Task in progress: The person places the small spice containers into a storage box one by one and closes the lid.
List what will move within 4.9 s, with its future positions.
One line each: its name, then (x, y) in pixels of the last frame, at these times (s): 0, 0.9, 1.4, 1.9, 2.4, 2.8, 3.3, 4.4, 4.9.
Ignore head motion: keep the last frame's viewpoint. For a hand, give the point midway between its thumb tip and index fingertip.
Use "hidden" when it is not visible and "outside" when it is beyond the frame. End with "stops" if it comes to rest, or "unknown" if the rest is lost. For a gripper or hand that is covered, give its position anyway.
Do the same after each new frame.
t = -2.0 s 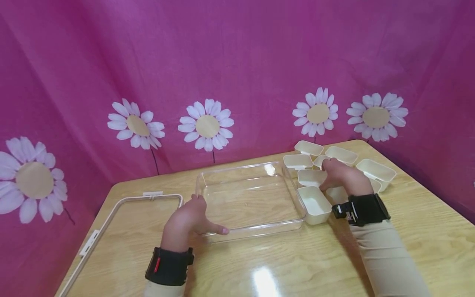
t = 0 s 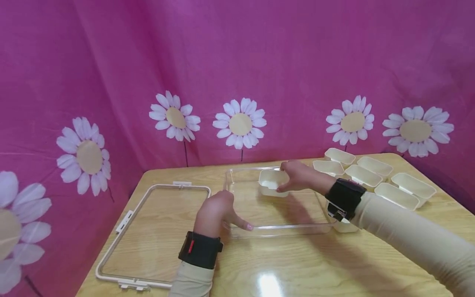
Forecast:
small cream spice container: (273, 183) (263, 182) (258, 182) (247, 183) (240, 182) stops

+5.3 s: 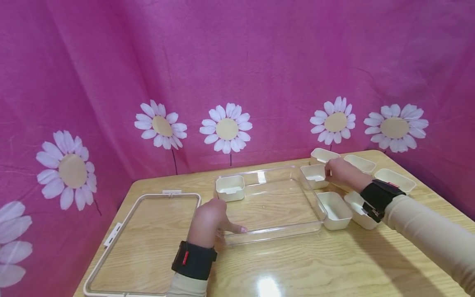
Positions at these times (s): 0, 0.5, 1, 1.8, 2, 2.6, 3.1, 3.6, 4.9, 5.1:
small cream spice container: (315, 176) (316, 178) (318, 170) (296, 158) (286, 162) (270, 177) (264, 189) (261, 197) (247, 201) (245, 201)
right hand: (325, 178) (325, 180) (327, 172) (305, 163) (296, 167) (281, 182) (275, 191) (271, 198) (262, 202) (261, 202)

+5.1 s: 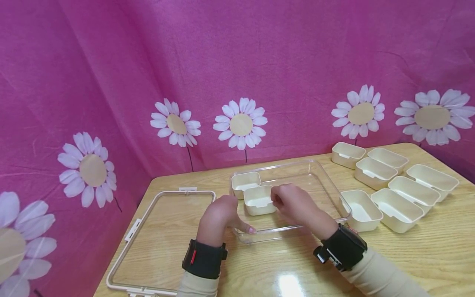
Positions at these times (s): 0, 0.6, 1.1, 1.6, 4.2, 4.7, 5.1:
small cream spice container: (260, 200) (252, 201) (249, 202) stops
small cream spice container: (361, 210) (361, 210) (361, 210) (361, 210) (347, 189) (343, 184) (341, 180)
right hand: (277, 201) (270, 203) (266, 206) (264, 206) (349, 192) unknown

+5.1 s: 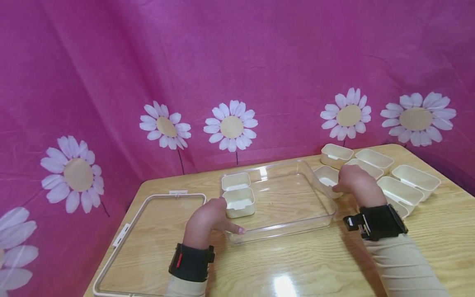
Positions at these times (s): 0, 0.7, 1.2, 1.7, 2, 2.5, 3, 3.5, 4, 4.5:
small cream spice container: (328, 181) (328, 181) (330, 179) (331, 164) (315, 163) (277, 189) (270, 211) (268, 214) (260, 217) (251, 220)
right hand: (336, 188) (335, 186) (335, 182) (338, 172) (323, 172) (289, 196) (285, 212) (283, 215) (278, 216) (270, 219)

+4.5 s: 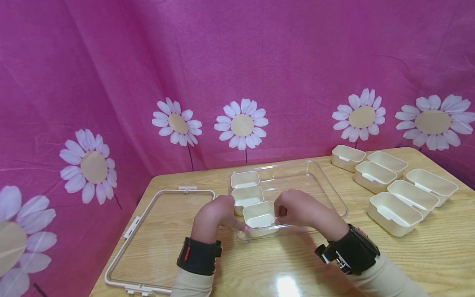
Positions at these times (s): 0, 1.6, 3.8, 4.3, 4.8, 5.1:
small cream spice container: (260, 219) (251, 220) stops
small cream spice container: (395, 214) (395, 214) (395, 214) (377, 205) (364, 199) (363, 197)
right hand: (280, 218) (268, 221) (350, 196) unknown

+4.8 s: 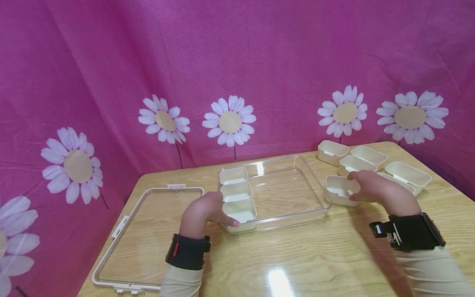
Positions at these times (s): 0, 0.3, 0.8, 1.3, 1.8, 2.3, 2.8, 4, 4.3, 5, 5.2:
small cream spice container: (343, 191) (342, 189) (338, 189) (325, 172) (284, 167) (266, 176) (263, 176) (253, 178) stops
right hand: (349, 189) (348, 189) (345, 187) (341, 173) (306, 167) (288, 174) (284, 174) (281, 175) (278, 176) stops

